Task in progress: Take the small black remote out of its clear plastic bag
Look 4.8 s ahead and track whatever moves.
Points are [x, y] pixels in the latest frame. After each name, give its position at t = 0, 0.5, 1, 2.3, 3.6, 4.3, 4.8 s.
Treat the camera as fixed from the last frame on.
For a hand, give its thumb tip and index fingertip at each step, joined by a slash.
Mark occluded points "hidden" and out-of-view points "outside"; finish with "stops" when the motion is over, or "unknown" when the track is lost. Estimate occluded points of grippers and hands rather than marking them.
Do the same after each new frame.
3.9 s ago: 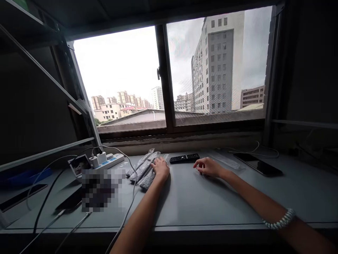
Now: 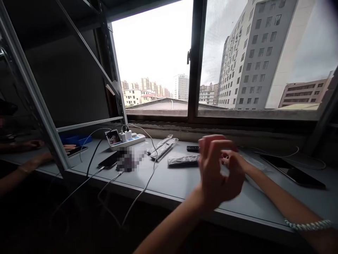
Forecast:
clear plastic bag: [187, 161] [185, 160] [187, 158] [195, 158] stops
left hand: [231, 158]/[236, 154] [207, 153]/[199, 149] [209, 155]/[207, 156] [207, 153]/[204, 157] [211, 156]/[206, 160] [208, 154]/[205, 157] [209, 153]/[207, 157]

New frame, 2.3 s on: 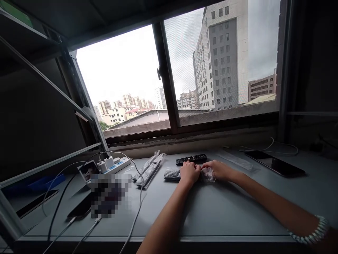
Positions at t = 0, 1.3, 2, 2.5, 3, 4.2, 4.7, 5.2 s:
small black remote: [179, 174] [181, 175] [180, 176] [180, 178] [182, 178] [178, 178] [186, 174] [193, 170]
clear plastic bag: [187, 174] [189, 176] [189, 176] [189, 177] [191, 177] [181, 177] [191, 171] [196, 167]
left hand: [197, 166]/[196, 170] [202, 168]/[199, 173] [199, 167]/[197, 170] [199, 166]/[199, 170] [201, 168]/[200, 172] [198, 165]/[198, 166] [205, 168]/[197, 166] [205, 173]/[196, 167]
right hand: [206, 173]/[202, 174] [203, 175]/[202, 174] [204, 173]/[202, 173] [206, 175]/[202, 173] [207, 177]/[203, 174] [202, 172]/[201, 172] [209, 160]/[210, 163] [214, 156]/[215, 161]

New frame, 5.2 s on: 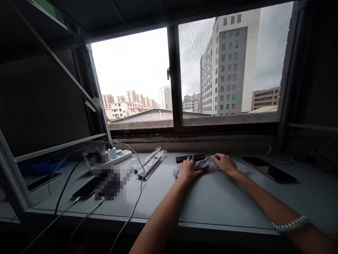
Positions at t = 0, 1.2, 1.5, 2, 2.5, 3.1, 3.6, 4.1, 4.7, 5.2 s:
small black remote: [192, 168] [194, 168] [194, 169] [196, 166] [198, 166] [192, 164] [193, 162] [190, 161] [192, 161] [199, 157]
clear plastic bag: [195, 166] [197, 166] [197, 167] [198, 165] [200, 165] [196, 163] [197, 160] [194, 160] [196, 161] [195, 158]
left hand: [203, 172]/[195, 166] [204, 171]/[196, 165] [205, 172]/[197, 167] [206, 171]/[197, 165] [206, 171]/[199, 165] [203, 168]/[198, 160] [203, 166]/[198, 158] [196, 166]/[198, 158] [196, 166]/[196, 158] [190, 164]/[192, 157]
right hand: [213, 156]/[213, 161] [214, 160]/[211, 159] [216, 161]/[211, 160] [215, 163]/[211, 164] [209, 163]/[211, 161] [209, 162]/[211, 163] [208, 158]/[211, 162] [208, 166]/[210, 166] [209, 165]/[214, 167] [214, 157]/[215, 157]

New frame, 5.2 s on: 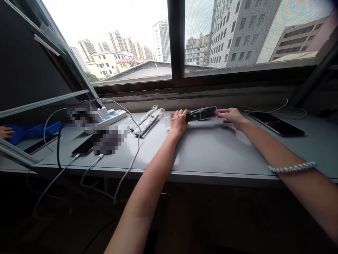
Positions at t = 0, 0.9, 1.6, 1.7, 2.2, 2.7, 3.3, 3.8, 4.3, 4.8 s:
small black remote: [197, 114] [217, 110] [204, 119] [199, 121] [196, 122] [195, 121] [194, 119] [192, 119] [197, 119] [194, 120]
clear plastic bag: [192, 115] [191, 110] [190, 105] [192, 108] [194, 105] [190, 99] [184, 105] [183, 104] [197, 114] [193, 115]
left hand: [187, 121]/[189, 114] [176, 110]/[180, 107] [177, 113]/[179, 112] [178, 115]/[180, 114] [180, 114]/[180, 112] [178, 110]/[177, 110] [173, 114]/[172, 114] [171, 113]/[172, 114] [183, 117]/[185, 114] [178, 119]/[183, 116]
right hand: [214, 114]/[214, 113] [236, 101]/[233, 102] [218, 111]/[215, 113] [214, 114]/[213, 115] [210, 118]/[210, 119] unknown

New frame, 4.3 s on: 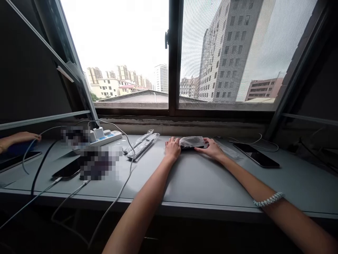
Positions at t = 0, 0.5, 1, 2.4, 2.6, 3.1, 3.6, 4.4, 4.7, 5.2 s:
small black remote: [191, 147] [188, 147] [190, 148] [184, 148] stops
clear plastic bag: [191, 142] [188, 142] [189, 142] [200, 141] [201, 145] [202, 148] [203, 150] [225, 128] [222, 140] [220, 145]
left hand: [178, 144]/[180, 141] [174, 145]/[179, 142] [176, 145]/[176, 141] [184, 148]/[185, 146] [184, 146]/[186, 145] [188, 151]/[185, 148] [189, 150]/[190, 147] [185, 148]/[183, 145] [188, 149]/[186, 147] [187, 150]/[187, 148]

